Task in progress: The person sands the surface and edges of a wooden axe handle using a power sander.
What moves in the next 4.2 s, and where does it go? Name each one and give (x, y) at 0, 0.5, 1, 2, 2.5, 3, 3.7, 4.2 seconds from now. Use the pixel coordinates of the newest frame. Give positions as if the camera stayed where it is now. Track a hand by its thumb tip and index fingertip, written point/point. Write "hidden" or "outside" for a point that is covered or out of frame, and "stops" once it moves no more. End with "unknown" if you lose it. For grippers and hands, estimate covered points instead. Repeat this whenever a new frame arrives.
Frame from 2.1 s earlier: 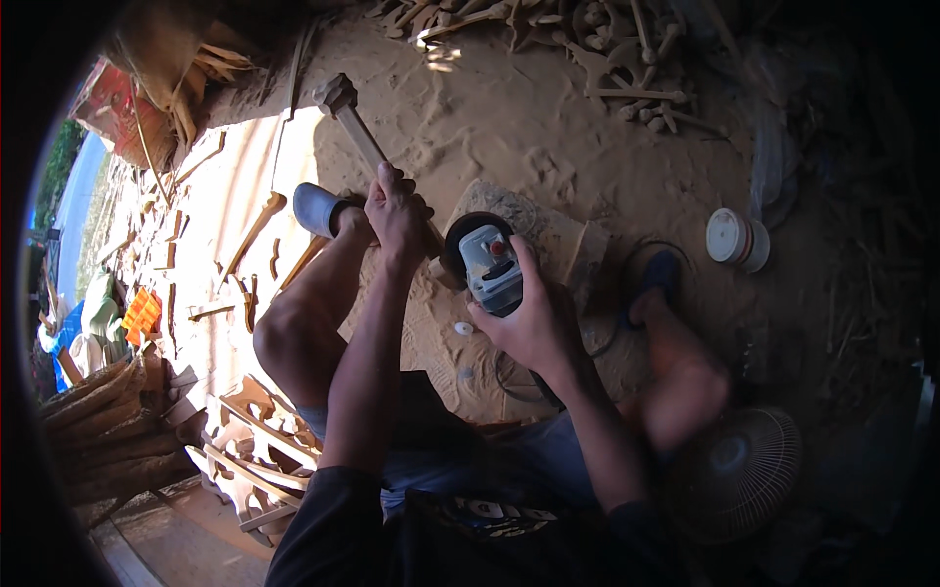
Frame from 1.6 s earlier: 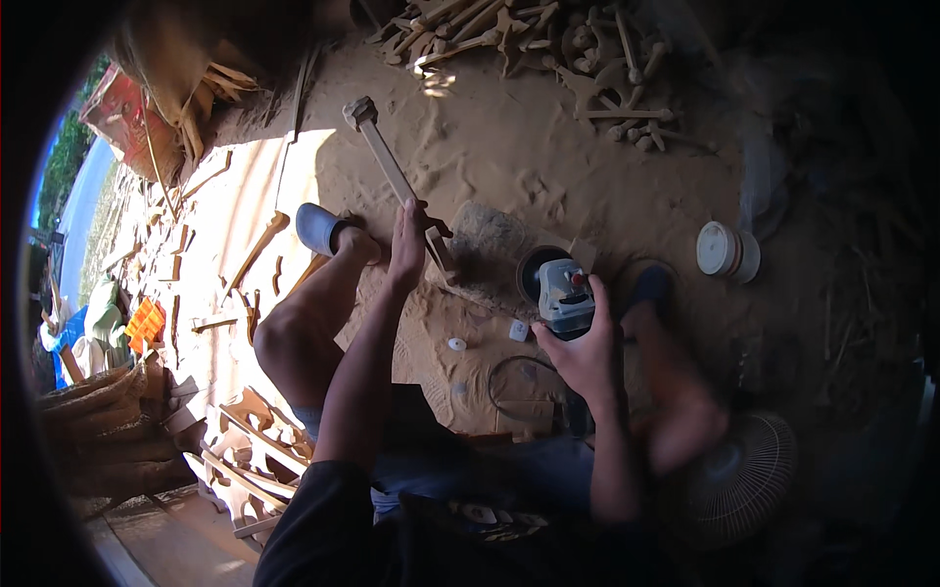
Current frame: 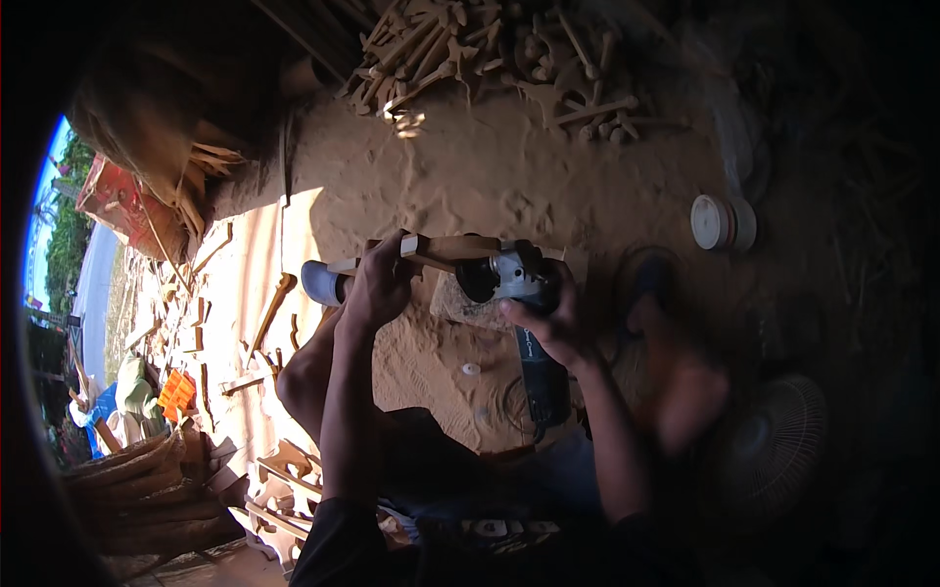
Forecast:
wooden axe: (436, 260) (441, 260) (446, 264) (460, 261) (455, 255) (456, 249) (465, 245) (473, 244)
angle grinder with sanding disc: (532, 308) (534, 304) (553, 307) (562, 313) (587, 308) (575, 314) (564, 311) (565, 309)
left hand: (409, 261)/(419, 249) (416, 261)/(424, 246) (417, 270)/(421, 253) (419, 259)/(424, 249) (441, 250)/(406, 208) (427, 229)/(409, 208) (443, 228)/(428, 205) (452, 231)/(436, 206)
right hand: (506, 309)/(524, 271) (510, 307)/(528, 268) (534, 300)/(554, 281) (539, 306)/(561, 284) (569, 309)/(605, 282) (557, 319)/(586, 290) (548, 318)/(580, 287) (548, 316)/(581, 280)

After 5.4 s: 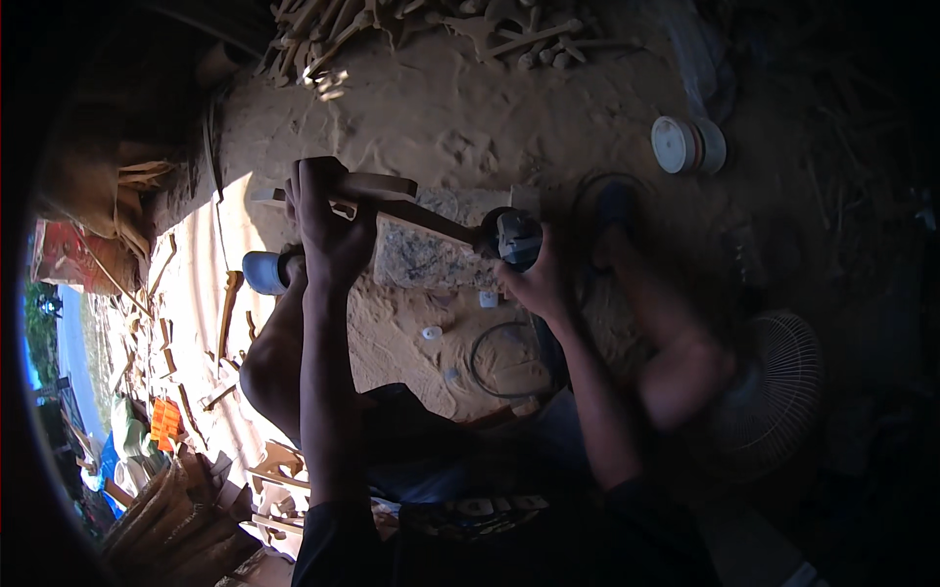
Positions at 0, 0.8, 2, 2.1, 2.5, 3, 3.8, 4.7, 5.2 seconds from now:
wooden axe: (394, 207) (389, 205) (374, 210) (369, 215) (370, 225) (366, 220) (366, 231) (379, 263) (383, 263)
angle grinder with sanding disc: (520, 252) (530, 252) (522, 259) (525, 254) (524, 263) (522, 259) (516, 263) (545, 247) (548, 248)
left hand: (364, 195)/(341, 174) (366, 204)/(343, 171) (334, 193)/(307, 176) (323, 203)/(297, 184) (307, 226)/(290, 205) (309, 217)/(288, 193) (297, 227)/(292, 218) (334, 268)/(329, 274) (337, 262)/(340, 265)
right hand: (501, 268)/(535, 222) (509, 264)/(537, 228) (502, 269)/(543, 227) (506, 266)/(547, 228) (503, 266)/(537, 234) (501, 267)/(534, 229) (497, 271)/(537, 233) (521, 255)/(564, 222) (524, 259)/(571, 223)

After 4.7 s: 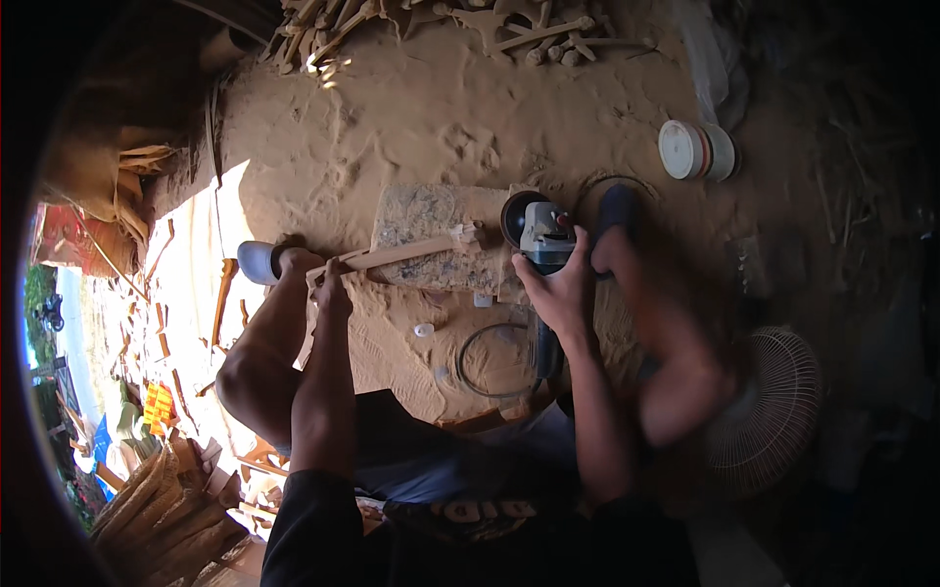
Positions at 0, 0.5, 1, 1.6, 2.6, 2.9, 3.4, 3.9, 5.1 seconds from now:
wooden axe: (379, 257) (383, 256) (396, 269) (393, 269) (393, 278) (392, 277) (359, 242) (366, 260) (368, 266)
angle grinder with sanding disc: (546, 252) (550, 254) (525, 281) (517, 290) (529, 273) (521, 274) (559, 252) (550, 270) (495, 273)
left hand: (333, 260)/(328, 265) (337, 254)/(339, 257) (347, 259)/(344, 266) (344, 257)/(341, 266) (343, 267)/(347, 270) (347, 265)/(352, 267) (322, 215)/(325, 223) (308, 252)/(322, 254) (317, 254)/(328, 260)
right hand: (521, 260)/(568, 227) (524, 264)/(575, 229) (505, 297)/(548, 252) (501, 303)/(539, 257) (509, 282)/(554, 243) (498, 284)/(538, 244) (534, 261)/(585, 224) (528, 283)/(573, 241) (478, 291)/(518, 241)

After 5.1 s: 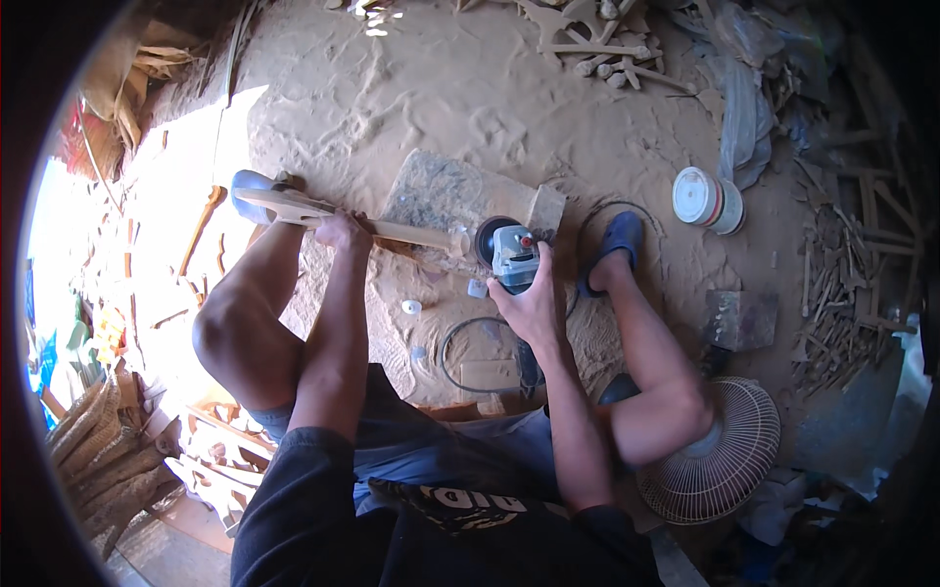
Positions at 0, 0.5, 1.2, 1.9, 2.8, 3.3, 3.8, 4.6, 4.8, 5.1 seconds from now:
angle grinder with sanding disc: (514, 270) (510, 271) (532, 271) (529, 265) (504, 247) (504, 267) (489, 273) (497, 296) (502, 294) (520, 283)
left hand: (323, 202)/(333, 211) (328, 201)/(335, 212) (334, 200)/(340, 209) (352, 209)/(350, 217) (356, 207)/(357, 213) stops
right hand: (494, 283)/(543, 245) (493, 286)/(540, 244) (510, 279)/(563, 247) (503, 270)/(552, 238) (476, 258)/(523, 209) (478, 284)/(527, 232) (467, 290)/(518, 232) (470, 316)/(521, 265) (473, 312)/(528, 263) (491, 298)/(544, 255)

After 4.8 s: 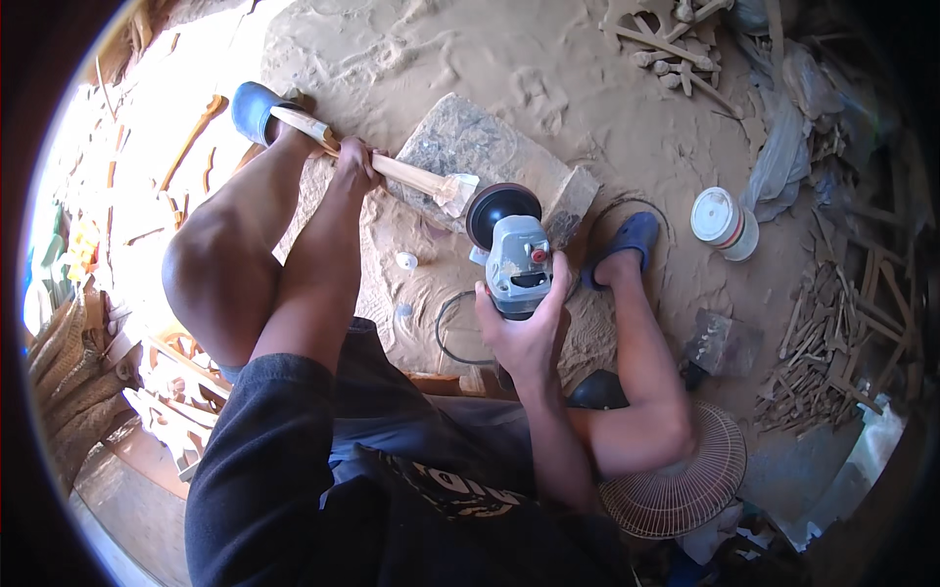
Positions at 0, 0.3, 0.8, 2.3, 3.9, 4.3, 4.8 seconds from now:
angle grinder with sanding disc: (519, 277) (541, 270) (525, 268) (502, 264) (531, 257) (520, 249) (559, 265)
right hand: (482, 291)/(554, 249) (506, 280)/(572, 245) (493, 280)/(559, 239) (465, 289)/(536, 230) (507, 259)/(555, 222) (492, 260)/(548, 219) (532, 270)/(583, 243)

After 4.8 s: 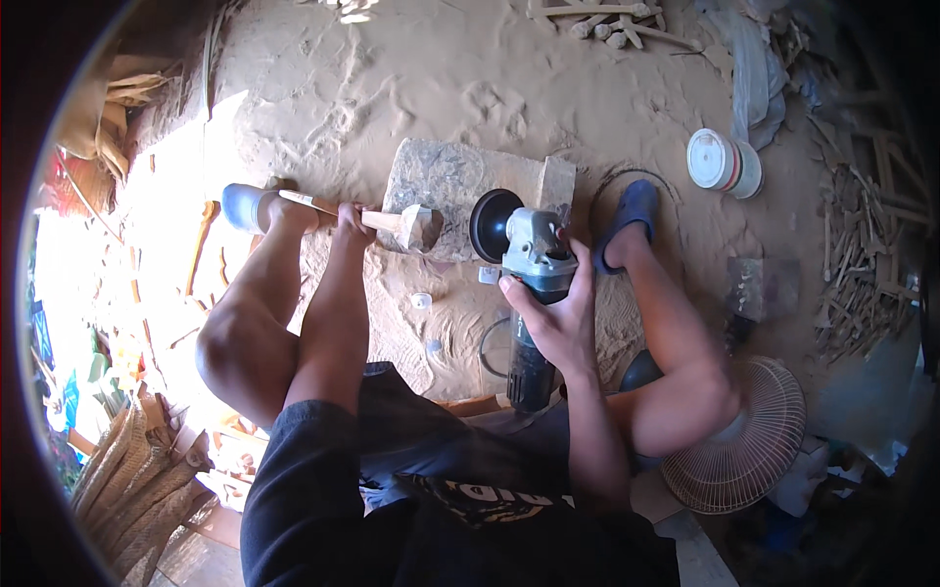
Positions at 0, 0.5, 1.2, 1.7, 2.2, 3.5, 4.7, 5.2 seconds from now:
wooden axe: (367, 219) (353, 185) (359, 162) (370, 150) (366, 155) (374, 169) (344, 203) (355, 202)
angle grinder with sanding disc: (536, 269) (582, 283) (506, 275) (504, 280) (503, 274) (507, 262) (525, 264) (505, 273)
left hand: (360, 203)/(358, 204) (315, 153)/(316, 149) (347, 140)/(339, 143) (357, 134)/(345, 137) (352, 138)/(343, 138) (372, 132)/(362, 124) (311, 172)/(319, 180) (341, 158)/(354, 180)
right hand: (508, 283)/(556, 239) (567, 279)/(594, 247) (480, 290)/(531, 246) (486, 293)/(536, 251) (479, 290)/(531, 247) (485, 275)/(537, 232) (502, 279)/(558, 244) (490, 291)/(540, 243)

